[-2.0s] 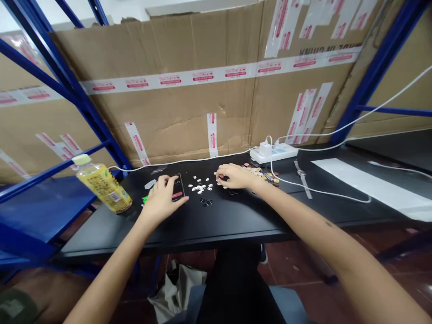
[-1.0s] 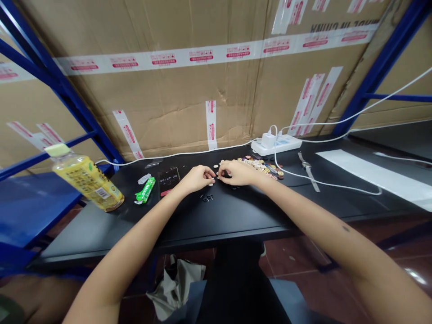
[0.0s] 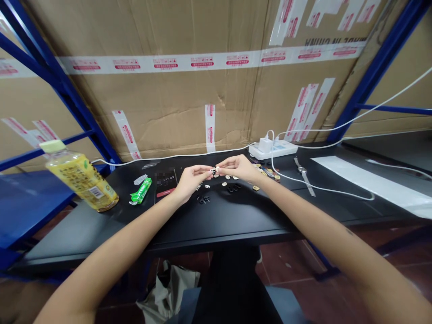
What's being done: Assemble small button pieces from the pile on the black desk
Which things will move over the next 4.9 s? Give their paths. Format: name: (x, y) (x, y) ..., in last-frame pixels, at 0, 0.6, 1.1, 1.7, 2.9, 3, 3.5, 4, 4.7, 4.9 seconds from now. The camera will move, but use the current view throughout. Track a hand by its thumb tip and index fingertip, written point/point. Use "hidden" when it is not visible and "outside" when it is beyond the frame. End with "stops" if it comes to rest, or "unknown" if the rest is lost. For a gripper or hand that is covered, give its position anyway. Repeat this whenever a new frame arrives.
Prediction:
cream button: (217, 169) (217, 171) (217, 170) (218, 170) (220, 167) (226, 165) hidden hidden hidden hidden
left hand: (216, 173)/(213, 169) (216, 173)/(214, 171) (216, 172)/(214, 169) (218, 173)/(216, 172) (212, 170)/(212, 167) (207, 171)/(209, 169) (202, 180)/(199, 180) (206, 180)/(201, 182) (207, 181)/(205, 182) (208, 181)/(206, 182)
right hand: (219, 172)/(215, 168) (219, 175)/(215, 170) (219, 173)/(217, 171) (222, 175)/(219, 173) (222, 169)/(221, 168) (227, 169)/(226, 168) (236, 166)/(232, 164) (221, 179)/(216, 177) (215, 184)/(215, 183) (216, 183)/(216, 182)

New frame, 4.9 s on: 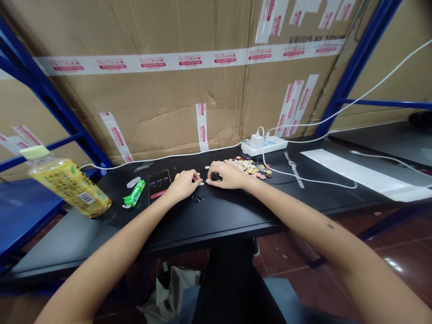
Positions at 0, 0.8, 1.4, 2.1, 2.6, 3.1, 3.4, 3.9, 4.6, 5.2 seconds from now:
cream button: (208, 181) (209, 171) (209, 169) (210, 169) (210, 171) (211, 169) (219, 163) hidden hidden hidden
left hand: (202, 180)/(200, 181) (207, 170)/(206, 168) (208, 170)/(206, 170) (208, 170)/(207, 169) (211, 174)/(208, 173) (209, 170)/(209, 169) (193, 171)/(200, 170) (191, 177)/(201, 177) (200, 180)/(202, 181) (198, 177)/(199, 177)
right hand: (210, 182)/(210, 181) (209, 176)/(207, 172) (210, 175)/(207, 170) (212, 173)/(208, 170) (213, 176)/(211, 173) (213, 173)/(209, 169) (221, 167)/(218, 165) (229, 165)/(227, 167) (206, 187)/(201, 185) (203, 189)/(198, 186)

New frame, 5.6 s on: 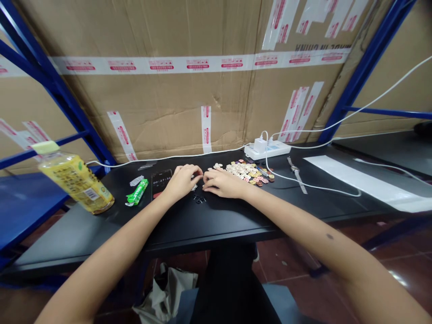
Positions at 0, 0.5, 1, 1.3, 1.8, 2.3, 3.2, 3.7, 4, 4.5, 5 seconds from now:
cream button: hidden hidden (211, 173) (212, 174) (211, 172) (210, 172) (211, 174) (214, 167) (217, 167) hidden hidden
left hand: (201, 177)/(202, 177) (204, 174)/(204, 174) (211, 175)/(209, 172) (211, 176)/(210, 172) (211, 176)/(211, 172) (211, 176)/(211, 173) (211, 177)/(210, 174) (209, 174)/(207, 171) stops
right hand: (206, 190)/(204, 190) (211, 181)/(210, 182) (213, 179)/(211, 177) (213, 177)/(213, 174) (213, 177)/(213, 174) (212, 177)/(212, 174) (212, 178)/(213, 174) (214, 169)/(213, 170) (219, 170)/(217, 170) (217, 178)/(216, 177) (216, 179)/(214, 179)

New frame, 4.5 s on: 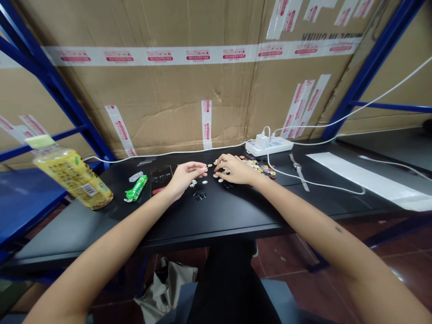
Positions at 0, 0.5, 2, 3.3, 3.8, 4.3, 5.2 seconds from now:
small white button: (206, 168) (206, 169) (207, 168) (202, 163) (193, 178) hidden hidden
cream button: (215, 176) (215, 174) (210, 167) (212, 165) (233, 162) hidden hidden
small white button: hidden hidden hidden hidden hidden (199, 181) (207, 172)
cream button: hidden hidden hidden (221, 181) (221, 181) (220, 181) (214, 171)
left hand: (208, 169)/(206, 167) (209, 170)/(207, 167) (209, 169)/(209, 167) (204, 164)/(204, 162) (190, 177)/(195, 178) (200, 181)/(200, 182) (211, 174)/(208, 173)
right hand: (217, 175)/(215, 174) (216, 175)/(214, 176) (211, 170)/(209, 168) (215, 168)/(212, 165) (237, 164)/(233, 166) (224, 179)/(219, 177) (214, 173)/(211, 172)

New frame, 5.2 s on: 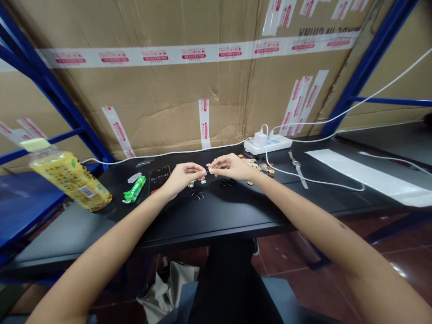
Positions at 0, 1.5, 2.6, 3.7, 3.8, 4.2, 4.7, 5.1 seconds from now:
right hand: (212, 173)/(209, 171) (211, 172)/(209, 170) (212, 173)/(208, 169) (212, 173)/(210, 168) (213, 171)/(210, 166) (216, 178)/(214, 175) (222, 172)/(219, 170) (221, 172)/(219, 171)

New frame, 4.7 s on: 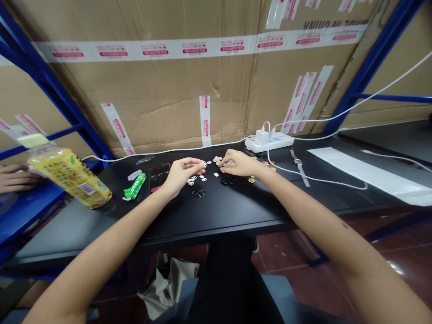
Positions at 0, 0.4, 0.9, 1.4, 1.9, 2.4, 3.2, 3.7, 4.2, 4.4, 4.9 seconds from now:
small white button: (204, 164) (205, 164) (205, 165) (208, 166) (208, 166) (208, 168) (208, 165) (193, 176) hidden hidden hidden
cream button: hidden (220, 165) (213, 162) (211, 165) (211, 166) (211, 168) (211, 164) (228, 160) hidden hidden hidden
left hand: (206, 166)/(204, 164) (206, 165)/(204, 164) (207, 166)/(205, 165) (208, 168)/(206, 166) (210, 169)/(209, 168) (211, 171)/(209, 170) (208, 167)/(209, 165) (194, 179)/(192, 179) (197, 182)/(192, 181) (197, 181)/(193, 180) (206, 171)/(205, 169)
right hand: (223, 170)/(220, 168) (222, 170)/(220, 169) (214, 164)/(211, 161) (213, 169)/(209, 166) (213, 170)/(210, 167) (212, 173)/(211, 171) (213, 168)/(209, 165) (232, 160)/(227, 161) (241, 160)/(239, 162) (238, 157)/(233, 159) (218, 174)/(215, 174)

